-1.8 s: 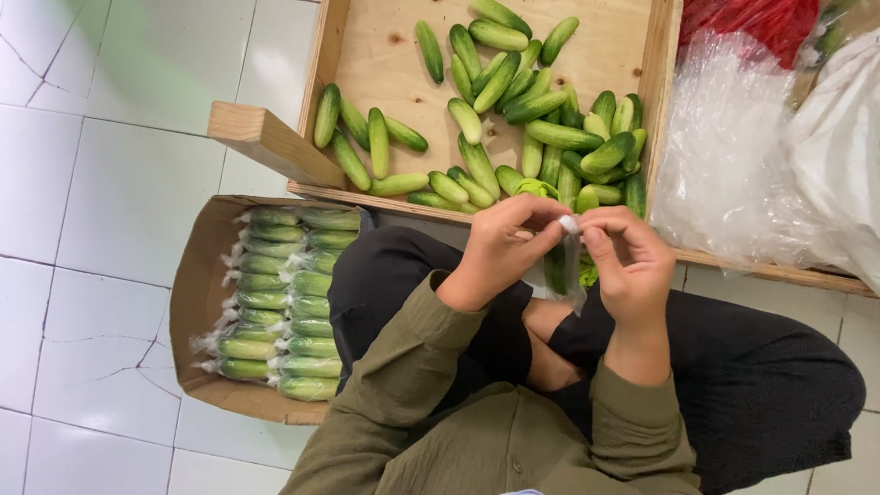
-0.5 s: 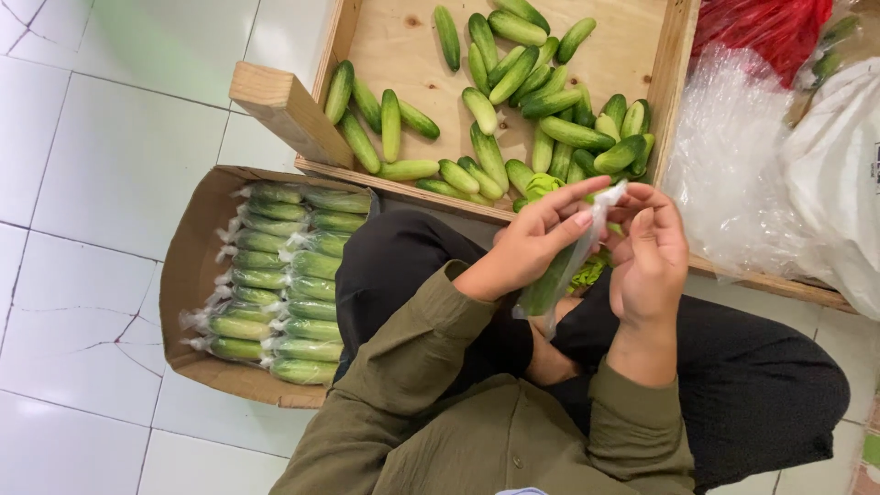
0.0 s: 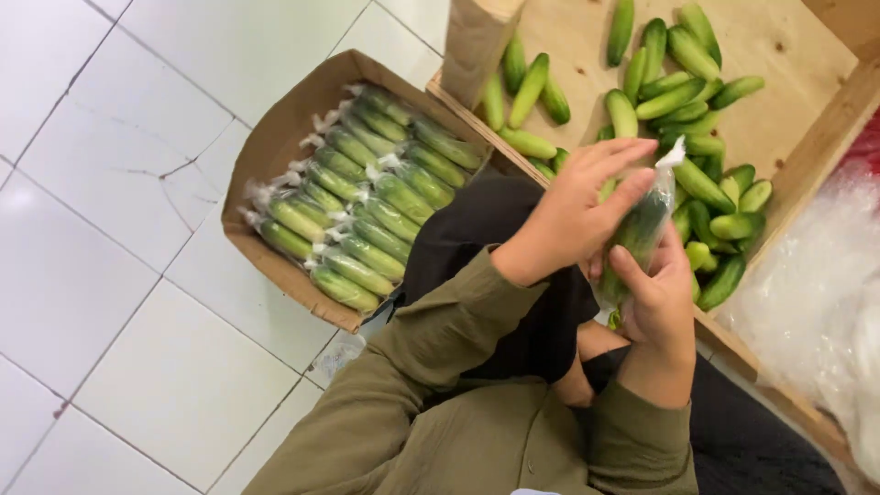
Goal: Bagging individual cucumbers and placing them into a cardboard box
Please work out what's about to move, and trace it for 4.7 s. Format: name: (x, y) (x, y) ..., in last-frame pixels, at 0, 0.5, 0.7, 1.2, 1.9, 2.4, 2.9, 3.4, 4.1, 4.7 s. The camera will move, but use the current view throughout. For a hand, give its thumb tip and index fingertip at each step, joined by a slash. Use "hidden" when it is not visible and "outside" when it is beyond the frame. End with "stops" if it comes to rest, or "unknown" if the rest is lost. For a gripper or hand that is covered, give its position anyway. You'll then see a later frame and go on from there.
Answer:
cucumber in knotted clear bag: (637, 237) (381, 127) (396, 141) (414, 182) hidden hidden hidden hidden hidden hidden
slim green cucumber: (620, 30) (620, 30) (620, 30) (620, 30) (620, 30) (620, 30) (610, 36) (609, 36) (605, 206) hidden
dark green cucumber: (653, 48) (653, 48) (653, 48) (653, 48) (653, 48) (653, 48) (644, 59) (623, 60) (641, 178) (641, 186)
pale green cucumber: (622, 115) (622, 115) (622, 115) (622, 115) (622, 115) (622, 115) (610, 123) (599, 130) (625, 113) (625, 113)
left hand: (646, 180)/(656, 145) (385, 179)/(381, 168) (383, 175)/(380, 164) (400, 176)/(391, 152) (470, 150)/(477, 139) (638, 101)/(634, 99) (663, 78)/(629, 40) (626, 88)/(616, 51) (659, 195)/(621, 171) (648, 115)/(697, 53)
right hand: (609, 249)/(625, 212) (383, 167)/(389, 127) (408, 166)/(407, 130) (425, 180)/(429, 176) (531, 148)/(537, 134) (582, 199)/(591, 192) (574, 210)/(585, 196) (580, 198)/(585, 192) (587, 198)/(589, 191) (571, 202)/(574, 210)

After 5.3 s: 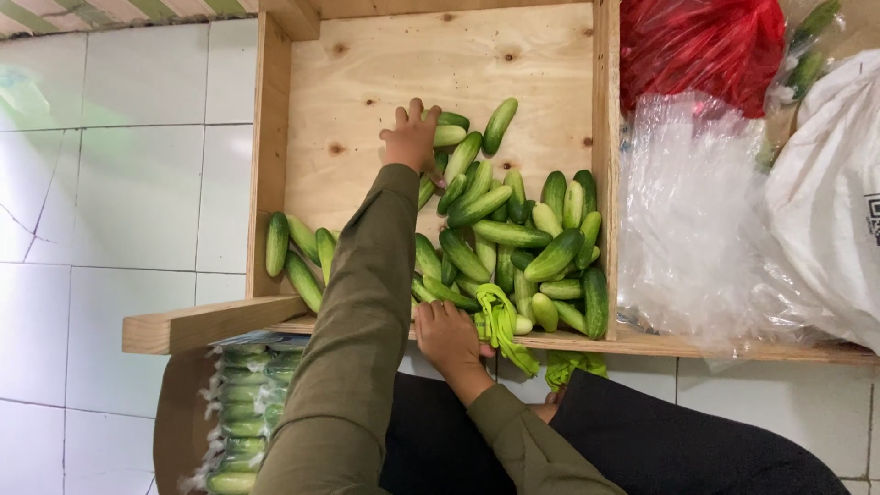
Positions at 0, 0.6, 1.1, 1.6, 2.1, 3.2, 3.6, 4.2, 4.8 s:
lime green cloth: (500, 322) (500, 322) (500, 322) (500, 322) (500, 322) (498, 317) (501, 346) (503, 357) (509, 356)
plump light green cucumber: (443, 135) (441, 143) (432, 160) (429, 161) (484, 199) (477, 196) stops
long two-tone cucumber: (447, 121) (434, 128) (418, 130) (407, 137) (460, 154) stops
left hand: (424, 164)/(436, 111) (429, 180)/(420, 123) (430, 205)/(420, 160) (427, 205)/(411, 159) (472, 290)/(480, 230) (433, 302)/(420, 277) (431, 315)/(418, 291) (440, 302)/(428, 280) (465, 328)/(444, 304)
right hand: (417, 315)/(426, 313) (416, 310)/(425, 315) (417, 311)/(427, 315) (417, 311)/(427, 314) (417, 308)/(428, 314) (497, 339)/(505, 326) (524, 366)/(522, 356) (506, 381)/(534, 370) (528, 371)/(545, 368)

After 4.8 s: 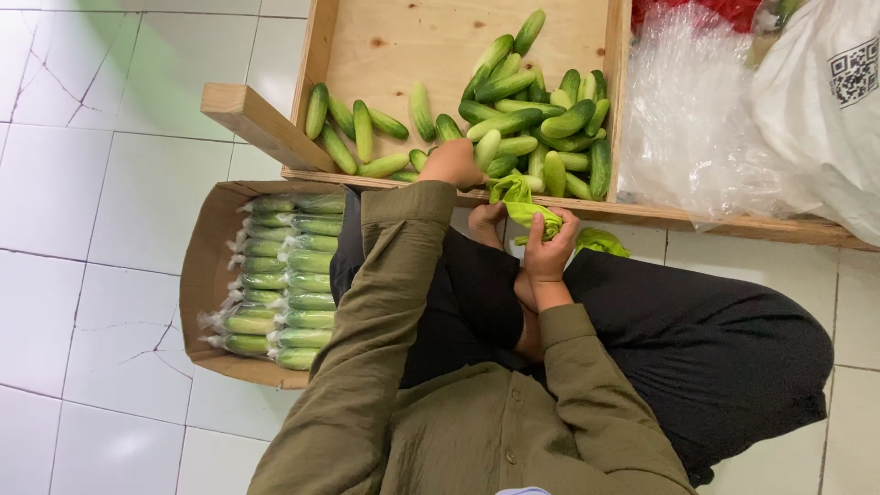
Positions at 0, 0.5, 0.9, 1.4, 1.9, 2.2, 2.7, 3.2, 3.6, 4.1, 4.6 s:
lime green cloth: (524, 205) (555, 210) (509, 204) (516, 176) (484, 182) (495, 171) (503, 175) (487, 160) (479, 179) (487, 201) (488, 219)
pale-tipped green cucumber: (485, 150) (515, 189) (505, 177) (505, 180) (490, 165) (485, 171) (498, 169) (488, 163) (479, 156) (481, 160) (478, 166)
left hand: (487, 177)/(469, 162) (511, 176)/(537, 171) (491, 162)/(521, 146) (487, 161)/(522, 166) (469, 146)/(499, 148) (478, 148)/(501, 156) (476, 144)/(501, 149) (489, 145)/(501, 150) (467, 132)/(493, 135) (458, 139)/(494, 129) (455, 125)/(479, 113)
right hand: (540, 213)/(555, 213) (575, 194)/(591, 187) (508, 211)/(515, 179) (510, 175)/(529, 170) (481, 184)/(488, 169) (501, 152)/(511, 130) (493, 160)/(507, 164) (493, 152)/(494, 138) (475, 176)/(484, 148) (503, 146)/(482, 165) (515, 162)/(489, 189)

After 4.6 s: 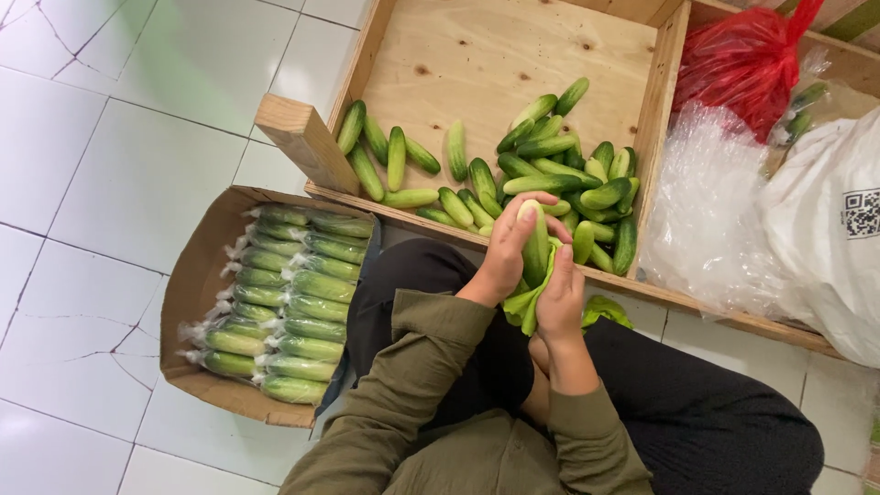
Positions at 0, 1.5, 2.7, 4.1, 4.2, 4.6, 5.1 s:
lime green cloth: (532, 296) (546, 252) (555, 237) (524, 267) (521, 286) (519, 269) (533, 283)
left hand: (530, 207)/(553, 197) (533, 209)/(555, 211) (523, 210)/(558, 188) (524, 205)/(544, 199) (528, 208)/(552, 214) (517, 200)/(539, 218) (542, 199)/(577, 213)
right hand: (574, 247)/(536, 263) (549, 219)/(537, 234) (535, 214)/(542, 226) (529, 220)/(514, 225) (535, 216)/(519, 230) (525, 231)/(514, 240) (559, 221)/(540, 227)

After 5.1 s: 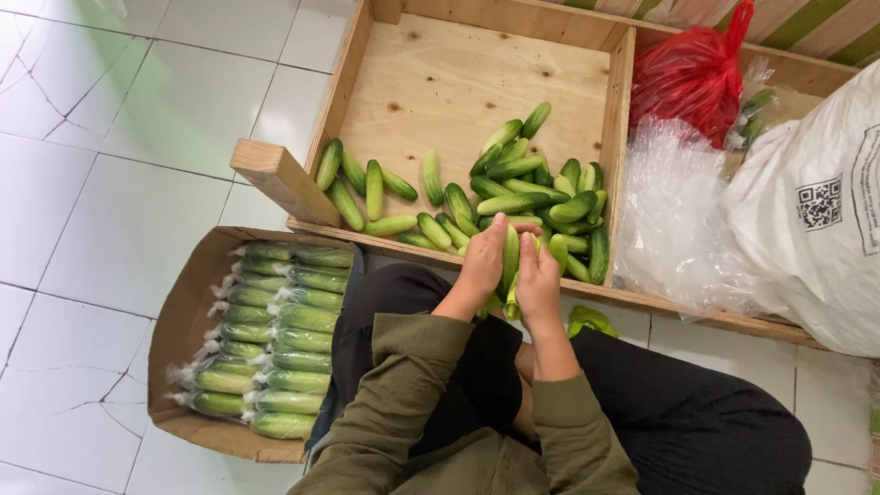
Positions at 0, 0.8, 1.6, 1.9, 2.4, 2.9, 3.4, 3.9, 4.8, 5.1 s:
lime green cloth: (510, 296) (509, 252) (525, 238) stops
pale-tipped green cucumber: (509, 260) (475, 244) (653, 343) (662, 338) (687, 338) (704, 317) (664, 292) (674, 300) (664, 307) (623, 291)
clear plastic bag: hidden hidden hidden hidden (674, 273) (623, 302) (553, 263) (555, 271) (548, 263) (556, 280)
left hand: (506, 214)/(541, 224) (448, 200)/(486, 220) (659, 278)/(665, 261) (663, 269)/(661, 257) (664, 264)/(632, 224) (597, 312)/(608, 310) (546, 276)/(543, 270) (537, 280)/(535, 277) (535, 280)/(531, 276) (541, 284)/(544, 267)
right hand: (525, 233)/(510, 240) (528, 223)/(543, 217) (650, 345)/(638, 345) (662, 339)/(648, 337) (685, 340)/(669, 332) (646, 301)/(679, 300) (620, 297)/(655, 284) (653, 316)/(695, 288) (649, 320)/(679, 284) (599, 311)/(649, 267)

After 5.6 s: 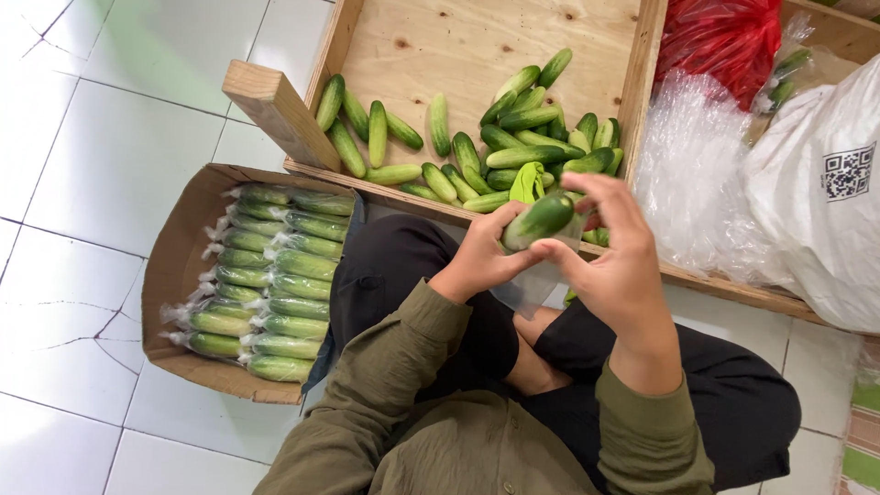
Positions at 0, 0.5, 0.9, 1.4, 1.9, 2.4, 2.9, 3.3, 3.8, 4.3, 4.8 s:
pale-tipped green cucumber: (538, 223) (511, 236) (530, 239) (530, 241) (502, 207) (504, 208) (499, 208) (518, 223) (529, 238) (495, 217) (494, 215)
clear plastic bag: (529, 268) (528, 252) (572, 228) (625, 202) (552, 142) (545, 149) (531, 147) (574, 170) (594, 195) (520, 144) (490, 140)
left hand: (548, 248)/(542, 218) (544, 237)/(539, 225) (558, 269)/(557, 216) (550, 263)/(553, 259) (533, 210)/(528, 208) (536, 213)/(528, 211) (529, 210)/(519, 205) (551, 234)/(546, 203) (556, 256)/(555, 236) (527, 212)/(521, 196) (480, 195)/(509, 183)
right hand: (536, 241)/(563, 183) (541, 222)/(551, 228) (624, 200)/(638, 211) (721, 171)/(742, 186) (537, 244)/(543, 238) (553, 238)/(557, 244) (537, 250)/(544, 252) (536, 240)/(548, 211) (651, 174)/(642, 187) (523, 252)/(528, 223) (517, 243)/(520, 228)

